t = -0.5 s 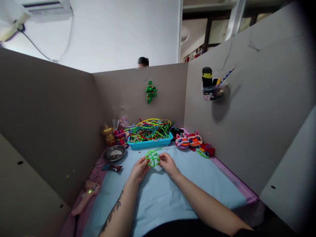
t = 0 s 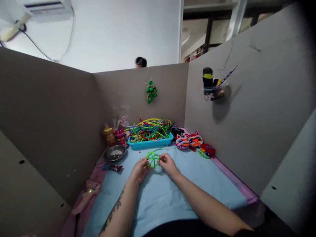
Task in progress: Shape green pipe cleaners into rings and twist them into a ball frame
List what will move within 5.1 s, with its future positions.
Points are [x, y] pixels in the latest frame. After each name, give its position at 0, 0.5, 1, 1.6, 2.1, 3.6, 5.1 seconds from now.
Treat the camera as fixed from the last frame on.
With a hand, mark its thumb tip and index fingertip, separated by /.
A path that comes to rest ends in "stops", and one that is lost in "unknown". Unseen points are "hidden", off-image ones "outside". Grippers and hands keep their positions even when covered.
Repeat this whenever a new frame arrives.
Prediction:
green pipe cleaner ball frame: [153, 160] [153, 160] [151, 161] [151, 161] [155, 160] [153, 171] [149, 160]

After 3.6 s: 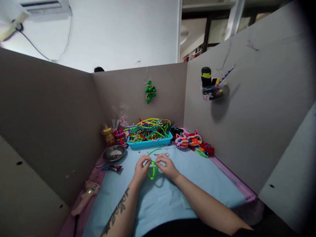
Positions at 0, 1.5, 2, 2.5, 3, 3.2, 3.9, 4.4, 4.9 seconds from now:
green pipe cleaner ball frame: [153, 170] [148, 160] [151, 158] [152, 159] [153, 159] [153, 159] [150, 163] [155, 157] [153, 159]
left hand: [151, 161]/[151, 162] [144, 157]/[144, 160] [145, 158]/[145, 157] [149, 159]/[149, 160] [151, 163]/[152, 160] [150, 162]/[150, 161] [146, 157]/[147, 158] [150, 160]/[151, 155] [148, 159]/[149, 157]
right hand: [157, 162]/[156, 164] [156, 161]/[155, 157] [157, 161]/[157, 158] [155, 161]/[156, 164] unknown

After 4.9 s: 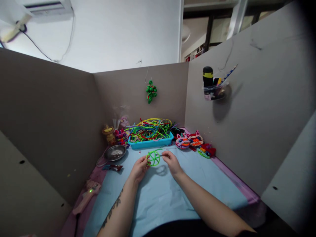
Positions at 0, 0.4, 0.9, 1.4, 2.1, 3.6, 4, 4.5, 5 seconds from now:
green pipe cleaner ball frame: [154, 159] [154, 161] [149, 162] [151, 169] [146, 171] [142, 155] [149, 159] [154, 158] [156, 155]
short green pipe cleaner: [157, 149] [157, 149] [157, 149] [157, 149] [157, 149] [159, 154] [163, 158] stops
left hand: [149, 159]/[150, 157] [150, 160]/[151, 158] [143, 155]/[150, 154] [147, 157]/[146, 155] [139, 158]/[137, 153] [137, 155]/[136, 152] [143, 156]/[143, 153] [143, 156]/[144, 157] [152, 162]/[146, 154]
right hand: [163, 158]/[162, 155] [156, 162]/[157, 163] [159, 166]/[153, 167] [164, 161]/[160, 159] [163, 162]/[160, 160] [157, 149]/[157, 148] [158, 159]/[156, 158] stops

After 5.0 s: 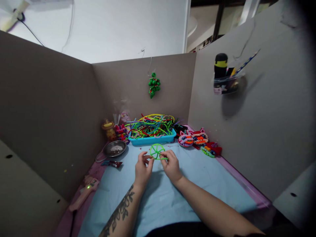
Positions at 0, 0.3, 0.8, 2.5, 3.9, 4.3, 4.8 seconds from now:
short green pipe cleaner: [164, 159] [165, 161] [166, 157] [171, 156] [166, 155] stops
left hand: [153, 159]/[147, 151] [152, 160]/[150, 152] [155, 162]/[155, 153] [151, 156]/[150, 158] [150, 159]/[149, 153] [152, 160]/[154, 160] [154, 161]/[155, 163]
right hand: [162, 156]/[160, 155] [159, 159]/[158, 155] [159, 156]/[159, 157] [165, 151]/[163, 151] [163, 156]/[163, 155] stops

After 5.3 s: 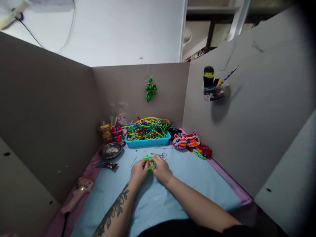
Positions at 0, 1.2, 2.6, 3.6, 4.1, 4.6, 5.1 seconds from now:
right hand: [152, 163]/[149, 162] [170, 142]/[169, 142] unknown

